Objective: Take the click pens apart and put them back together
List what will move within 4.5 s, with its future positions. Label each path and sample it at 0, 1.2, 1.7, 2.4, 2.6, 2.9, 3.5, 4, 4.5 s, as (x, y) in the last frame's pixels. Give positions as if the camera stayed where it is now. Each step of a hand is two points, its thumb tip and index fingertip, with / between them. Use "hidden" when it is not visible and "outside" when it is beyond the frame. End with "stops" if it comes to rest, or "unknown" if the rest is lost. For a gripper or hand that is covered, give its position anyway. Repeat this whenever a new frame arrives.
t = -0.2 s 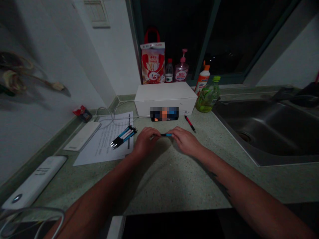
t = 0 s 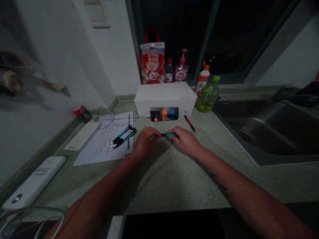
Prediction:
blue click pen: (169, 135) (168, 135) (168, 136) (167, 134) (171, 130) (173, 133) (172, 128) (194, 119) (192, 121)
black pen grip section: (163, 135) (162, 135) (163, 136) (162, 134) (163, 134) (170, 141) (168, 136) hidden hidden
left hand: (158, 136)/(160, 137) (160, 136)/(160, 134) (160, 136)/(161, 134) (158, 135)/(159, 134) (160, 138)/(160, 138) (168, 147)/(168, 147) (166, 144)/(167, 145) (164, 143)/(167, 138) (154, 135)/(156, 132)
right hand: (170, 136)/(167, 135) (170, 136)/(167, 137) (169, 137)/(167, 138) (171, 134)/(169, 135) (174, 126)/(175, 123) (172, 126)/(172, 120) (166, 133)/(165, 124) (194, 121)/(195, 121) (195, 125)/(194, 124)

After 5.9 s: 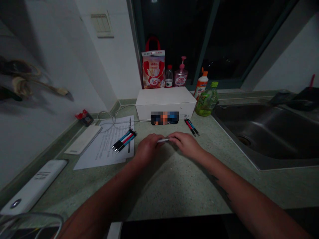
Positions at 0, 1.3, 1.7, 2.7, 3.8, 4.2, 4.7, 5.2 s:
white click pen: (165, 139) (171, 139) (171, 140) (177, 132) (170, 136) (168, 142) (165, 145) (167, 145)
black pen grip section: hidden (162, 140) (162, 141) (154, 138) (157, 142) (156, 142) (155, 142) (156, 140)
thin white ink refill: hidden hidden hidden (163, 134) (164, 140) (157, 142) (161, 141) (163, 139)
left hand: (161, 143)/(164, 141) (163, 142)/(162, 142) (163, 143)/(164, 144) (157, 139)/(159, 139) (163, 143)/(165, 144) (166, 151)/(169, 152) (157, 144)/(159, 143) (155, 141)/(156, 142)
right hand: (170, 139)/(167, 140) (170, 141)/(167, 141) (170, 141)/(167, 141) (176, 133)/(173, 133) (171, 137)/(167, 136) (171, 145)/(167, 141) (169, 146)/(168, 145) (167, 143)/(165, 139)

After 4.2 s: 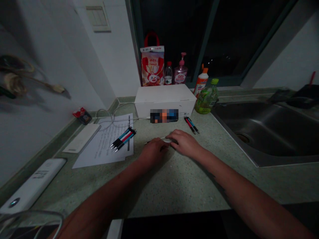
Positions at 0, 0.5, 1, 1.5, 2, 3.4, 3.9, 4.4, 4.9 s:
black pen grip section: (155, 140) (154, 140) (156, 137) (155, 139) (155, 140) (157, 140) (166, 137) stops
thin white ink refill: (157, 139) (161, 138) (162, 137) (165, 134) (167, 136) (169, 148) stops
left hand: (165, 149)/(168, 150) (156, 141)/(158, 140) (154, 139)/(156, 139) (154, 136)/(156, 134) (157, 139)/(159, 138) (159, 140)/(159, 135) (163, 140)/(163, 138) (160, 137)/(162, 139) (160, 139)/(162, 142)
right hand: (170, 143)/(166, 139) (169, 144)/(167, 143) (167, 140)/(165, 137) (174, 134)/(172, 136) (175, 135)/(173, 137) (172, 144)/(173, 143) (170, 137)/(170, 140) (171, 133)/(172, 140) (170, 135)/(172, 140)

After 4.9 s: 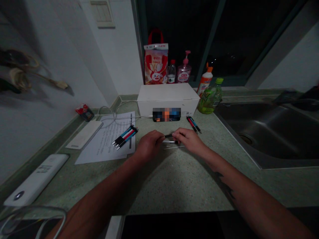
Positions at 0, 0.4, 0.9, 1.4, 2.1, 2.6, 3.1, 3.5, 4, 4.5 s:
black pen grip section: (168, 135) (170, 135) (171, 135) (171, 148) (172, 148) (171, 138) (172, 137) (172, 137) (171, 136) (169, 136)
left hand: (162, 138)/(164, 141) (162, 139)/(164, 141) (162, 139)/(164, 142) (150, 141)/(154, 145) (156, 141)/(157, 144) (158, 136)/(162, 137) (164, 135)/(163, 136) (165, 137)/(164, 137) stops
right hand: (172, 134)/(174, 139) (169, 139)/(168, 135) (171, 138)/(168, 137) (170, 153)/(166, 151) (170, 151)/(170, 150) (170, 141)/(170, 140) (170, 140)/(171, 139) (170, 139)/(170, 138) (169, 139)/(168, 135) (170, 137)/(169, 138)

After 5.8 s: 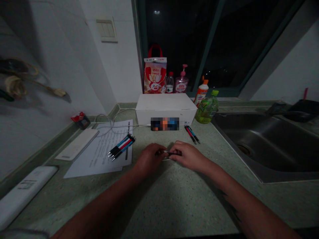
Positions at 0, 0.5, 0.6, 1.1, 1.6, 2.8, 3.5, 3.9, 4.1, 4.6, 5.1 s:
black pen grip section: (174, 153) (171, 167) (174, 168) stops
left hand: (164, 154)/(165, 153) (159, 155)/(161, 159) (158, 155)/(160, 159) (155, 156)/(156, 161) (155, 155)/(158, 159) (156, 156)/(158, 158) (160, 156)/(160, 160) (162, 158)/(161, 162) (163, 156)/(164, 159) (160, 152)/(161, 155) (155, 150)/(156, 152)
right hand: (171, 158)/(171, 157) (172, 169)/(172, 165) (173, 162)/(172, 161) (177, 158)/(175, 161) (178, 156)/(176, 159) (178, 156)/(176, 158) (176, 157)/(176, 159) (175, 158)/(174, 160) (174, 157)/(174, 159) (174, 151)/(173, 151) (176, 152)/(172, 151)

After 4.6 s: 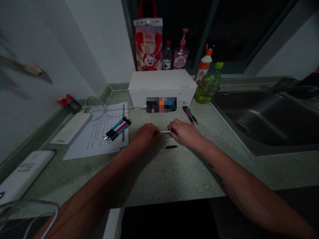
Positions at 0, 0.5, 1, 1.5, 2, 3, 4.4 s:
white click pen: (165, 131) (165, 131) (165, 133) (173, 120) (177, 116) (172, 122) (171, 118)
thin white ink refill: (168, 139) (168, 139) (168, 139) (171, 138) (164, 127) (163, 123) (168, 116)
left hand: (156, 134)/(158, 136) (152, 131)/(153, 134) (156, 132)/(159, 134) (160, 141)/(159, 142) (155, 130)/(158, 130) (151, 124)/(155, 125) (168, 148)/(168, 149)
right hand: (171, 132)/(170, 132) (172, 132)/(169, 132) (167, 134)/(166, 134) (170, 123)/(170, 121) (179, 119)/(173, 114) (174, 124)/(167, 122) (177, 122)/(168, 118)

